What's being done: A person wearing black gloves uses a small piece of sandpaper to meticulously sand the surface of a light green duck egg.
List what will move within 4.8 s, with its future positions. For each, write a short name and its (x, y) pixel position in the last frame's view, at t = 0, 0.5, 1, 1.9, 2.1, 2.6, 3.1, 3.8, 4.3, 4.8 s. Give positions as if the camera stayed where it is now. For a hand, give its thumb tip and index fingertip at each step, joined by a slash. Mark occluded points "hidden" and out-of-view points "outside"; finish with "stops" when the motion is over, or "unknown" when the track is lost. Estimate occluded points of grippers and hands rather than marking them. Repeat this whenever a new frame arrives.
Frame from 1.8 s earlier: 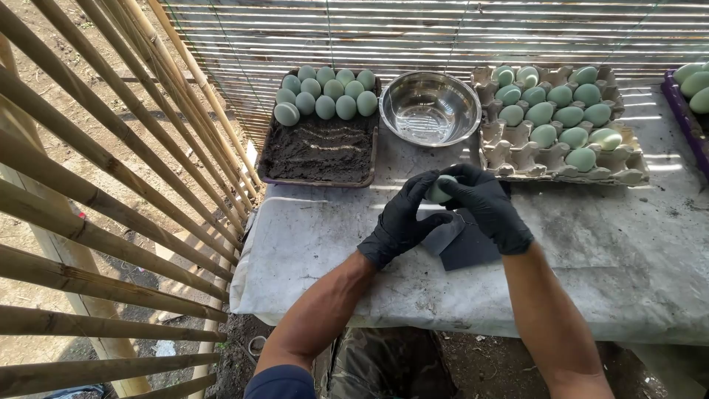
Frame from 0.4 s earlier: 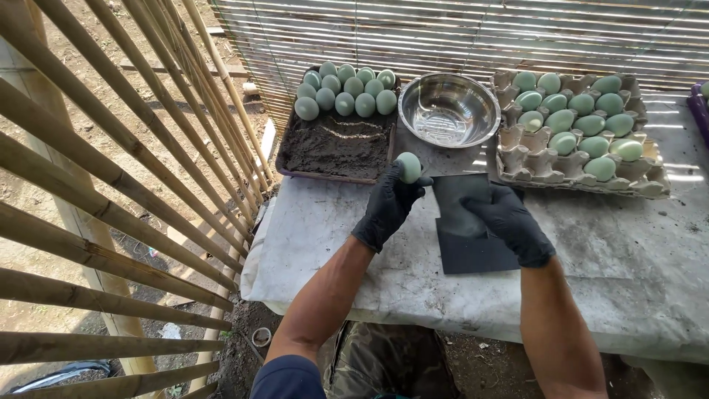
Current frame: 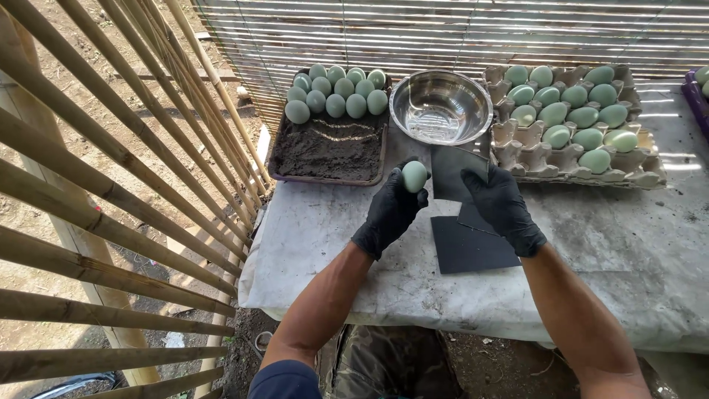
small gray-green sandpaper piece: (458, 175) (458, 175) (436, 177) (430, 193) (443, 176) (422, 194) (426, 186) (417, 196) (438, 180) (436, 183)
left hand: (403, 164)/(413, 163) (416, 175)/(419, 164) (408, 176)/(410, 162) (405, 172)/(410, 162) (404, 171)/(409, 162) (403, 168)/(407, 158) (407, 173)/(405, 160) stops
right hand: (458, 167)/(461, 166) (458, 177)/(450, 154) (442, 191)/(431, 162) (429, 206)/(410, 193) (444, 189)/(424, 170) (431, 211)/(412, 193) (428, 204)/(414, 181) (423, 218)/(400, 200) (439, 193)/(424, 169) (439, 195)/(424, 176)

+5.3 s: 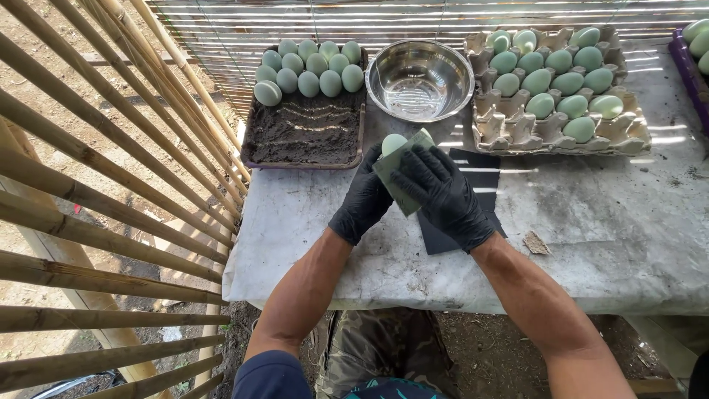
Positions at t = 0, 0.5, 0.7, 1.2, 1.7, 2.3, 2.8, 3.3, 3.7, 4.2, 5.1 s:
small gray-green sandpaper piece: (403, 171) (424, 161) (408, 172) (394, 177) (409, 164) (398, 172) (410, 162) (413, 164) (410, 167) (413, 162) (436, 150)
left hand: (391, 160)/(388, 141) (389, 156)/(393, 141) (389, 160)/(387, 143) (390, 157)/(389, 140) (381, 150)/(384, 135) (383, 149)/(386, 132) (386, 150)/(389, 131) (392, 152)/(392, 133) (398, 153)/(397, 136) (406, 162)/(399, 138) (381, 151)/(385, 134)
right hand: (414, 189)/(392, 175) (432, 176)/(413, 149) (410, 191)/(397, 171) (404, 193)/(387, 179) (406, 179)/(398, 165) (398, 194)/(389, 174) (407, 175)/(403, 155) (410, 182)/(402, 158) (407, 183)/(398, 164) (412, 178)/(405, 156) (445, 160)/(435, 129)

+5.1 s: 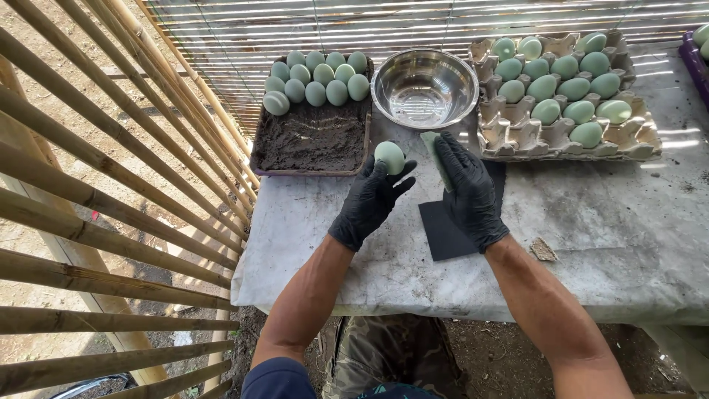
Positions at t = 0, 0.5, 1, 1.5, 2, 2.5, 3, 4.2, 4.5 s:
small gray-green sandpaper piece: (436, 160) (406, 178) (425, 158) (417, 169) (406, 174) (418, 167) (403, 179) (423, 164) (420, 165)
left hand: (384, 160)/(387, 144) (386, 165)/(387, 149) (386, 163)/(385, 146) (385, 156)/(386, 144) (384, 155)/(392, 149) (385, 155)/(389, 143) (388, 158)/(393, 143) (405, 171)/(402, 146) (407, 169)/(403, 146)
right hand: (446, 169)/(435, 139) (407, 198)/(393, 186) (413, 176)/(409, 157) (413, 189)/(407, 166) (400, 201)/(391, 184) (408, 188)/(401, 167) (402, 204)/(390, 188) (420, 182)/(407, 161) (415, 184)/(405, 163)

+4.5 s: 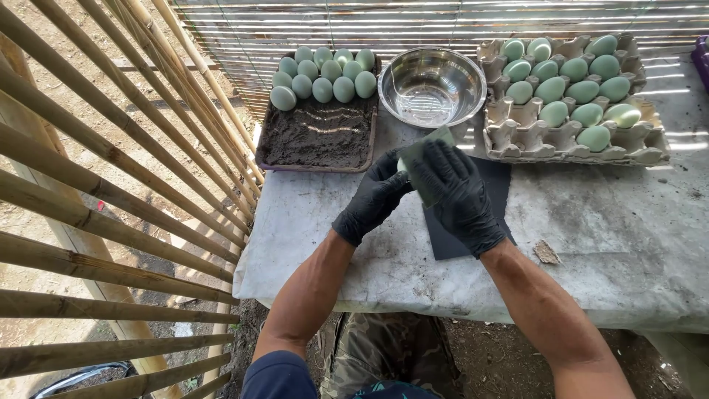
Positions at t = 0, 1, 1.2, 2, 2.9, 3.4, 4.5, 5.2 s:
light green duck egg: (404, 165) (400, 160) (401, 159) (400, 149) (403, 155) stops
small gray-green sandpaper piece: (425, 164) (422, 174) (422, 175) (413, 176) (428, 167) (418, 174) stops
left hand: (412, 167)/(409, 145) (407, 168)/(405, 143) (405, 164)/(400, 135) (392, 154)/(393, 141) (404, 159)/(404, 140) (400, 157)/(402, 141) (407, 159)/(407, 143) (406, 160)/(407, 146)
right hand: (420, 183)/(411, 161) (417, 188)/(406, 166) (419, 189)/(408, 166) (411, 193)/(396, 176) (423, 180)/(412, 158) (416, 187)/(401, 168) stops

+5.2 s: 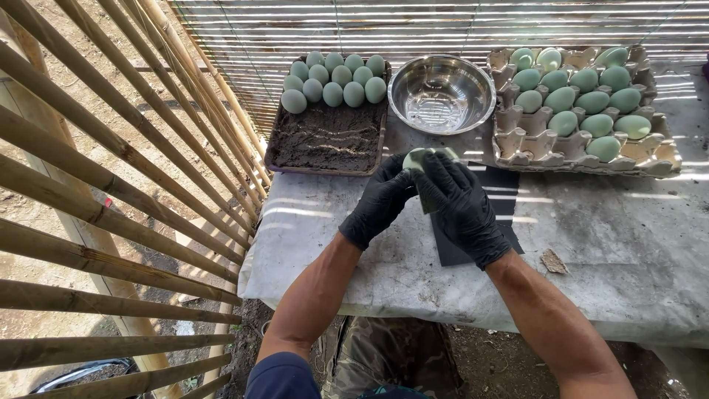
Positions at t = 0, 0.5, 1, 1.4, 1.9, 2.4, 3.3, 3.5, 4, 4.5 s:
light green duck egg: (415, 161) (418, 164) (417, 169) (417, 166) (418, 164) (412, 153) (417, 163) (423, 174) (412, 160) (412, 159)
small gray-green sandpaper piece: (431, 180) (441, 167) (438, 174) (441, 168) (459, 156) (421, 178) (422, 191) (439, 172) (416, 186) (423, 182)
right hand: (423, 190)/(410, 172) (444, 177)/(433, 154) (444, 186)/(434, 159) (447, 186)/(437, 155) (460, 170)/(460, 141) (427, 200)/(408, 177) (418, 208)/(403, 189) (435, 190)/(433, 157) (419, 199)/(403, 184) (425, 199)/(406, 181)

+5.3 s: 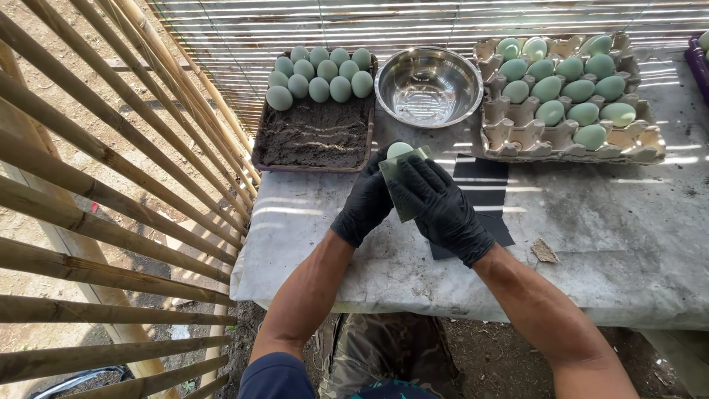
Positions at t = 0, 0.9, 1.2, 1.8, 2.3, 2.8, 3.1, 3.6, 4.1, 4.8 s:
light green duck egg: (400, 153) (399, 150) (401, 152) (398, 155) (403, 165) (403, 164) (401, 163) (394, 152) (398, 156) (404, 170)
small gray-green sandpaper piece: (404, 183) (408, 178) (406, 181) (417, 169) (421, 170) (421, 173) (422, 170) (405, 186) (413, 180) (416, 177)
left hand: (395, 160)/(398, 144) (394, 162)/(394, 144) (398, 166)/(397, 148) (397, 162)/(397, 142) (402, 165)/(402, 145) (404, 168)/(403, 145) (400, 165)/(398, 146) (387, 155)/(393, 144) (395, 161)/(399, 146) (418, 177)/(410, 150)
right hand: (400, 203)/(387, 183) (404, 193)/(391, 176) (405, 197)/(392, 179) (415, 187)/(403, 160) (418, 185)/(409, 156) (420, 186)/(412, 157) (426, 183)/(414, 155) (409, 201)/(390, 183) (411, 195)/(397, 174) (417, 191)/(405, 165)

